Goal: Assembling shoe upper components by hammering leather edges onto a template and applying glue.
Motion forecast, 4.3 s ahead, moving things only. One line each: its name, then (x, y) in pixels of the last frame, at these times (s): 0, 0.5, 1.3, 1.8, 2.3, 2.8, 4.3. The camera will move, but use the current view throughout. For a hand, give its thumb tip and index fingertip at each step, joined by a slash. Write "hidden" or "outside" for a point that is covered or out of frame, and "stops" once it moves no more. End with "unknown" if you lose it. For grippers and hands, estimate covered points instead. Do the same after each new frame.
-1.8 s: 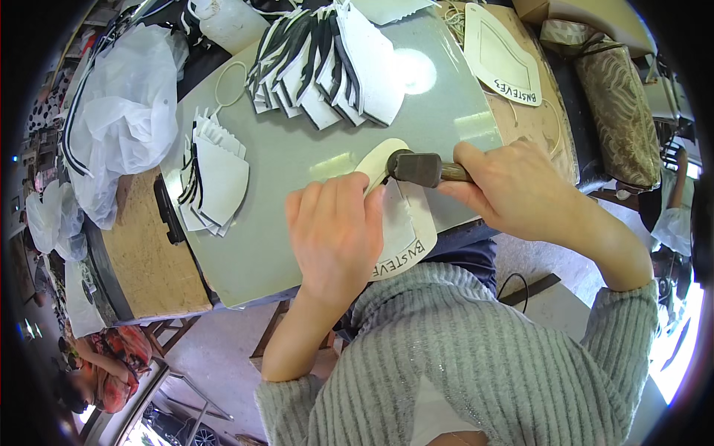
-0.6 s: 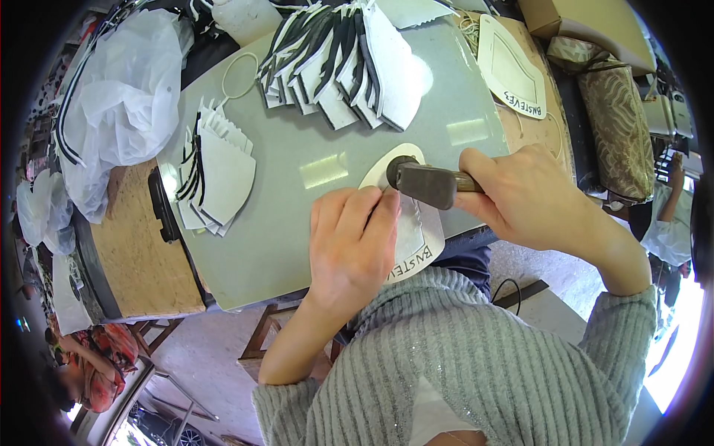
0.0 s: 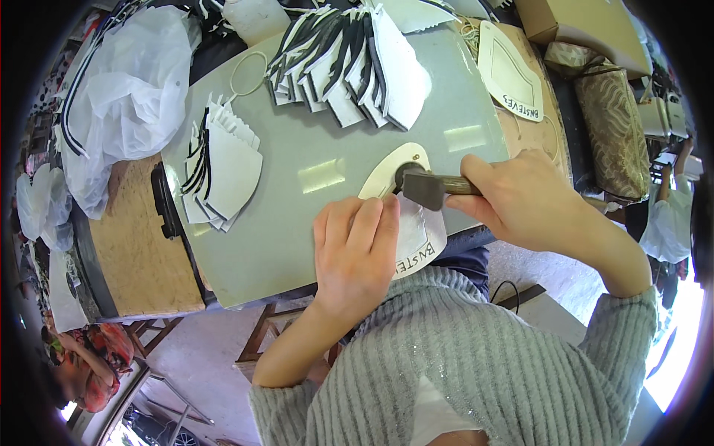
wooden-handled hammer: (450, 185) (454, 184) (455, 210) (452, 211) (448, 195) (445, 213) (431, 211)
cream template marked BNSTEVE3: (407, 216) (406, 213) (402, 215) (402, 220) (400, 219) (397, 221) (390, 223)
white shoe piece with black edge: (407, 224) (407, 221) (405, 228) (407, 232) (401, 228) (398, 236) (392, 236)
left hand: (387, 225)/(389, 199) (384, 229)/(384, 209) (384, 234)/(385, 217) (383, 239)/(380, 219) (370, 236)/(377, 224) (365, 236)/(365, 222) (362, 256)/(365, 235)
right hand: (455, 206)/(488, 188) (453, 206)/(485, 190) (448, 233)/(478, 214) (443, 229)/(476, 214) (445, 218)/(479, 204) (445, 231)/(478, 214) (437, 228)/(462, 204)

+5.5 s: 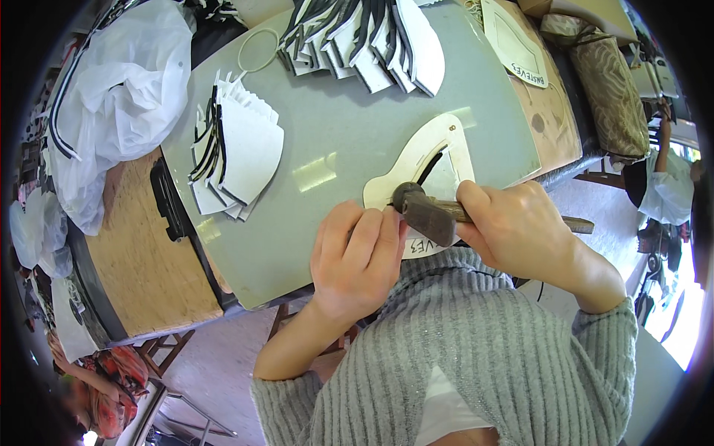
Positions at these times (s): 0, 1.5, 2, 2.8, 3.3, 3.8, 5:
wooden-handled hammer: (455, 212) (460, 171) (488, 160) (490, 170) (481, 215) (530, 147) (492, 198)
cream template marked BNSTEVE3: (422, 190) (429, 203) (444, 191) (457, 202) (453, 197) stops
white shoe piece with black edge: (427, 195) (431, 212) (451, 200) (460, 214) (466, 207) stops
left hand: (396, 223)/(389, 213) (380, 197)/(361, 177) (396, 195)/(376, 183) (409, 216)/(391, 202) (391, 269)/(377, 268) (435, 254)/(421, 245) (403, 243)/(409, 231)
right hand: (450, 227)/(482, 211) (459, 187)/(468, 189) (489, 173)/(494, 172) (488, 188)/(504, 175) (481, 230)/(504, 207) (524, 158)/(523, 145) (484, 216)/(507, 193)

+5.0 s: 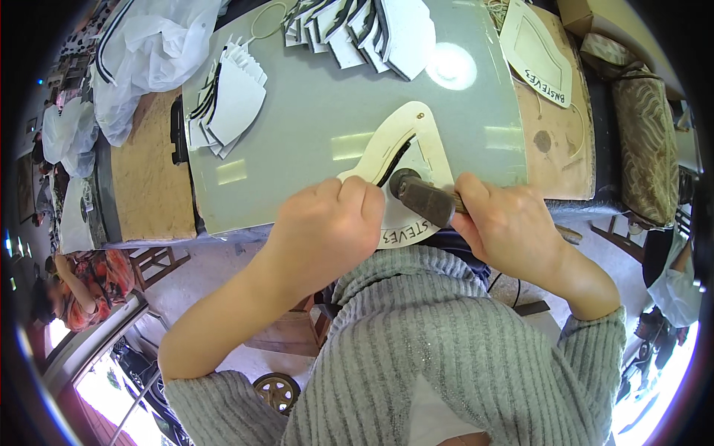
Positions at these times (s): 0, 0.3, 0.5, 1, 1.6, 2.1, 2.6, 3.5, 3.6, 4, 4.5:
wooden-handled hammer: (457, 203) (464, 226) (421, 230) (417, 239) (426, 214) (417, 202) (497, 165) (441, 221) (439, 225) (428, 226) (422, 226)
cream template marked BNSTEVE3: (402, 184) (393, 180) (393, 176) (393, 174) (393, 180) (394, 189) (403, 183) (375, 172) (380, 174) (373, 169) (373, 169)
white shoe piece with black edge: (402, 198) (386, 191) (389, 189) (394, 184) (388, 191) (388, 199) (398, 191) (374, 178) (380, 180) hidden hidden
left hand: (350, 218)/(356, 207) (337, 231)/(347, 207) (342, 225)/(354, 206) (343, 225)/(362, 204) (346, 226)/(357, 202) (340, 223)/(340, 211) (350, 224)/(361, 196) (352, 192)/(354, 169) (366, 182)/(368, 167) (370, 186)/(373, 177) (366, 181)/(371, 170)
right hand: (442, 218)/(476, 203) (466, 225)/(416, 181) (438, 227)/(390, 197) (439, 221)/(391, 197) (431, 224)/(417, 193) (423, 213)/(447, 195) (474, 171)/(504, 174) (455, 215)/(415, 178) (454, 211)/(417, 178) (452, 206)/(419, 176) (446, 207)/(416, 176)

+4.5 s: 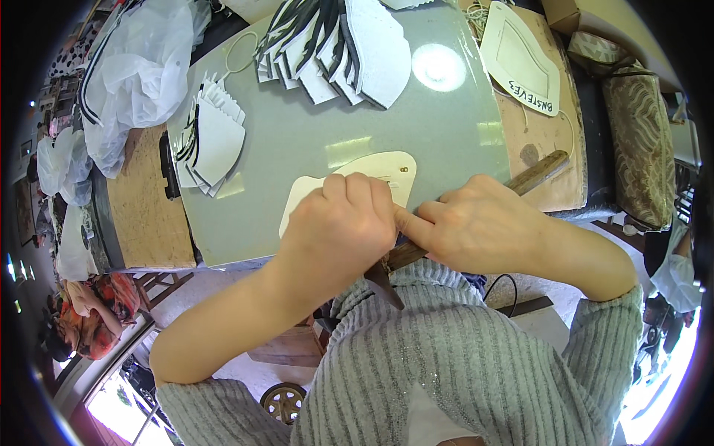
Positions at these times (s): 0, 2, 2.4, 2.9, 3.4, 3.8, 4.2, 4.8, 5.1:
wooden-handled hammer: (407, 253) (408, 251) (412, 247) (480, 184) (441, 198) (443, 197) (440, 212) (423, 219) (425, 210)
left hand: (351, 211)/(354, 202) (353, 200)/(339, 188) (347, 205)/(354, 190) (343, 219)/(366, 194) (345, 221)/(368, 191) (340, 225)/(355, 199) (340, 227)/(356, 200) (343, 232)/(349, 210) (336, 238)/(340, 220)
right hand: (430, 233)/(400, 203) (428, 230)/(389, 199) (429, 226)/(385, 195) (462, 216)/(473, 195) (442, 215)/(473, 204) (439, 214)/(473, 204) (441, 226)/(468, 212) (433, 228)/(458, 214) (437, 223)/(459, 209)

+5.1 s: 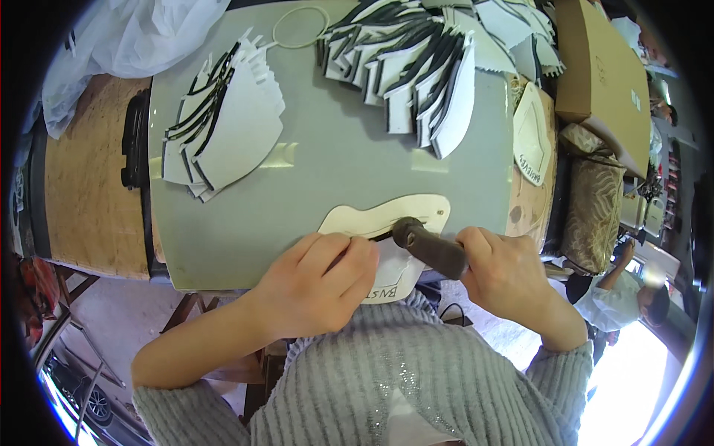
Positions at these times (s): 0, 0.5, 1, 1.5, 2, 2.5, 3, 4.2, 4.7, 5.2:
wooden-handled hammer: (446, 254) (440, 252) (521, 198) (457, 192) (459, 194) (501, 200) (489, 200) (526, 110) (463, 213) (462, 214)
cream template marked BNSTEVE3: (390, 245) (379, 248) (404, 228) (399, 224) (381, 230) (377, 228) (377, 228) (377, 228) (379, 233) (380, 236)
white shoe piece with black edge: (389, 260) (377, 260) (403, 235) (347, 172) (261, 85) (252, 154) stops
white shoe piece with black edge: (457, 98) (457, 98) (457, 98) (457, 98) (457, 98) (467, 98) (456, 97) (441, 124) (392, 233) (386, 242)
left hand: (353, 271)/(368, 254) (351, 286)/(351, 276) (385, 276)/(394, 246) (404, 263)/(416, 253) (257, 171)/(276, 167) (450, 98)/(470, 61) (453, 105)/(452, 67) (430, 69)/(429, 43) (381, 226)/(399, 142) (374, 232)/(391, 162)
right hand: (454, 266)/(480, 259) (438, 267)/(471, 252) (487, 220)/(494, 221) (438, 222)/(465, 207) (438, 220)/(466, 206) (476, 213)/(479, 212) (466, 214)/(472, 211) (503, 107)/(505, 108) (436, 249)/(448, 221) (432, 255)/(444, 222)

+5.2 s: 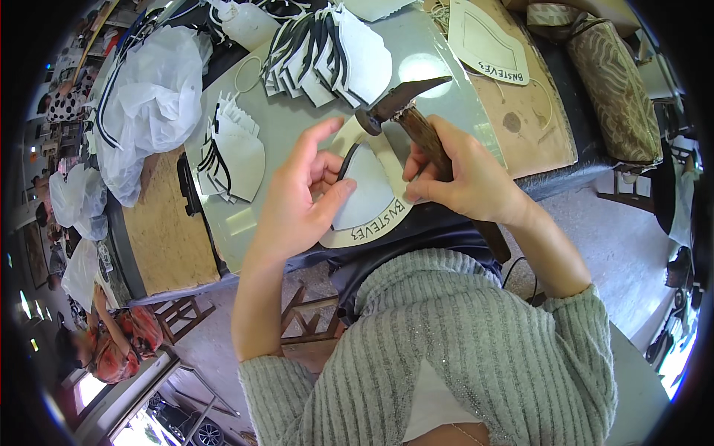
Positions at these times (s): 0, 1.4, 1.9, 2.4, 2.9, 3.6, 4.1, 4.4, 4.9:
wooden-handled hammer: (427, 140) (401, 144) (396, 146) (392, 145) (407, 129) (406, 127) (421, 108) (426, 142) (429, 142)
cream template marked BNSTEVE3: (368, 190) (363, 196) (361, 197) (357, 187) (371, 194) (372, 191) (365, 175) (377, 179) (382, 177)
white shoe piece with black edge: (363, 190) (362, 191) (359, 192) (359, 181) (366, 190) (372, 190) (364, 172) (370, 183) (378, 180)
left hand: (349, 185)/(337, 127) (334, 203)/(310, 167) (334, 205)/(313, 175) (376, 239)/(381, 211) (360, 193)/(353, 160) (372, 210)/(378, 174) (374, 231)/(384, 192) (364, 172)/(362, 146) (368, 175)/(368, 154)
right hand: (414, 188)/(416, 155) (393, 190)/(409, 147) (393, 190)/(405, 147) (394, 187)/(411, 149) (407, 172)/(424, 136) (401, 173)/(419, 130) (425, 133)/(443, 119) (433, 157)/(448, 145) (434, 154)/(451, 140)

